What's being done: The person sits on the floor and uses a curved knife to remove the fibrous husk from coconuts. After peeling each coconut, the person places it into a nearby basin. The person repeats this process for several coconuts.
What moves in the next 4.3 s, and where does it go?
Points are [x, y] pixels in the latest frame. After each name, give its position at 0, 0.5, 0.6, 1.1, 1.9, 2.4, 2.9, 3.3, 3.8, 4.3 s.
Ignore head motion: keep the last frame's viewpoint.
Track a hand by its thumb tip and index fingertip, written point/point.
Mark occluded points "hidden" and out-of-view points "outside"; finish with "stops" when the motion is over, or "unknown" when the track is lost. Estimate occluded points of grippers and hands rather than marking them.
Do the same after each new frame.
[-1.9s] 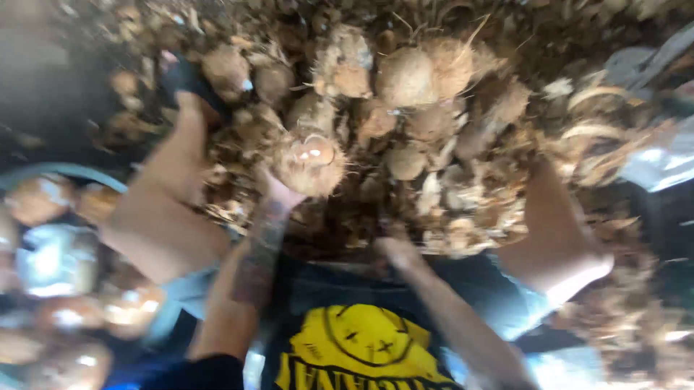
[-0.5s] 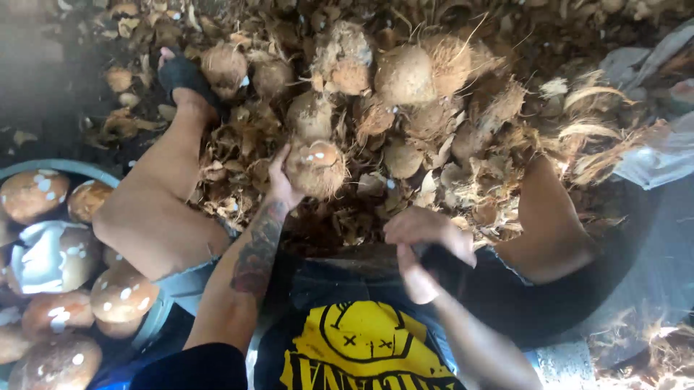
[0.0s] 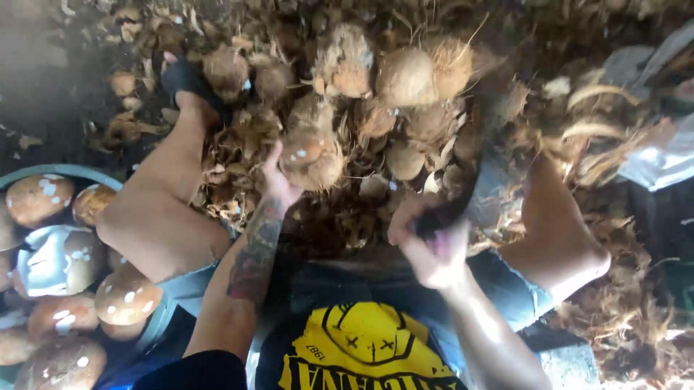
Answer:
round brown coconut with white nicks: [311, 160] [310, 158] [315, 161] [310, 158] [316, 159] [318, 163] [320, 177] [315, 171] [303, 170] [317, 177]
curved knife: [477, 190] [413, 171] [522, 232] [444, 182] [348, 195] [534, 317] [455, 202] [395, 180] [383, 190] [357, 202]
left hand: [279, 143]/[297, 137] [273, 134]/[295, 131] [286, 143]/[301, 141] [276, 137]/[299, 133] [282, 137]/[309, 133] [296, 143]/[315, 142] [294, 139]/[314, 155] [279, 140]/[295, 141] [277, 128]/[296, 130] [304, 152]/[306, 153]
right hand: [395, 227]/[391, 242] [386, 223]/[386, 239] [382, 224]/[384, 237] [389, 227]/[386, 239] [361, 248]/[367, 255] [375, 264]/[370, 268] [387, 245]/[383, 246] [391, 234]/[388, 246] [384, 238]/[384, 250] [365, 250]/[369, 262]

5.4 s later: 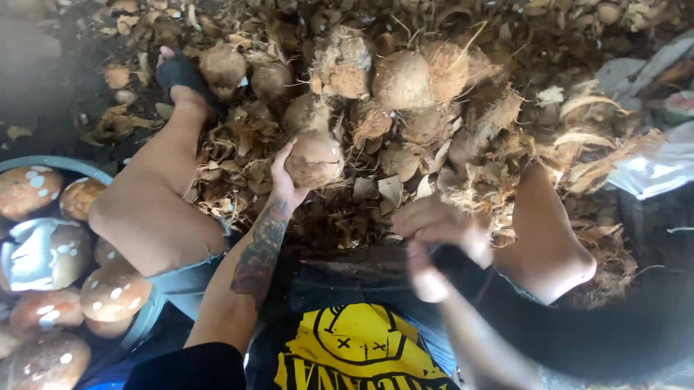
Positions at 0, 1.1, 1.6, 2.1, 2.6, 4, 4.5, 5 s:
curved knife: [542, 325] [357, 195] [397, 256] [518, 364] [553, 244] [355, 198] [353, 199] [434, 311]
right hand: [401, 254]/[413, 235] [361, 242]/[365, 247] [376, 242]/[373, 249] [405, 253]/[404, 255] [410, 237]/[420, 239] [356, 239]/[363, 252] [358, 234]/[361, 229] [370, 249]/[374, 251]

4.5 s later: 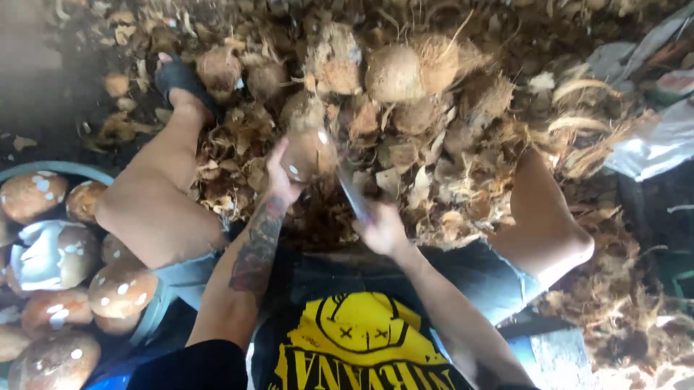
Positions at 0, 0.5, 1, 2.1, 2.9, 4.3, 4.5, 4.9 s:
curved knife: [351, 190] [436, 296] [516, 317] [534, 268] [371, 201] [338, 192] [380, 154] [484, 236]
right hand: [357, 224]/[360, 219] [370, 238]/[375, 240] [389, 227]/[382, 225] [383, 224]/[383, 232] [378, 233]/[385, 229] [355, 242]/[358, 248] [356, 215]/[355, 221] [381, 210]/[387, 206]

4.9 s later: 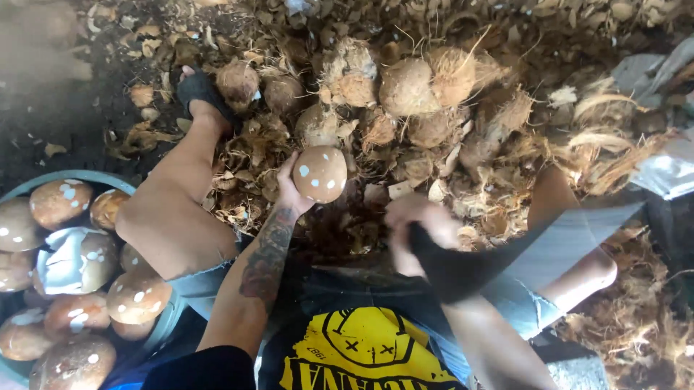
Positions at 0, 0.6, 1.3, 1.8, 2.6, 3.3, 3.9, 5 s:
round brown coconut with white nicks: [320, 173] [327, 182] [327, 166] [328, 171] [323, 159] [336, 175] [337, 175] [235, 140]
curved knife: [499, 260] [348, 214] [374, 199] [356, 201] [349, 204] [371, 197] [350, 206] [382, 212]
left hand: [294, 151]/[313, 154] [308, 154]/[325, 160] [297, 138]/[321, 145] [309, 151]/[323, 156] [287, 145]/[313, 142] [318, 155]/[333, 157] [321, 153]/[332, 162] [257, 145]/[226, 102]
right hand: [393, 228]/[398, 225] [377, 239]/[377, 239] [376, 234]/[378, 236] [371, 239]/[375, 231] [364, 230]/[367, 228] [379, 237]/[381, 229] [377, 231]/[381, 221] [262, 103]/[254, 99]

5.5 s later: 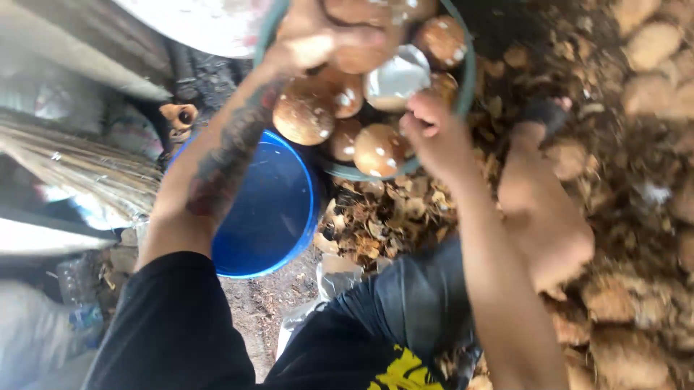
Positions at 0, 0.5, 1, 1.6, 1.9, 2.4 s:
round brown coconut with white nicks: [363, 30] [282, 50] [281, 56] [348, 86] hidden hidden
curved knife: [468, 363] [468, 363] [468, 363] [468, 363] [469, 323] [481, 323]
left hand: [382, 39]/[354, 7] [297, 62]/[278, 19] [307, 11]/outside [603, 252]/[607, 239] [521, 276]/[536, 231] [539, 265]/[552, 236]
right hand: [403, 122]/[406, 101] [365, 145]/[375, 124] [383, 125]/[396, 105] [543, 350]/[532, 355] [437, 354]/[449, 357] [458, 356]/[464, 355]

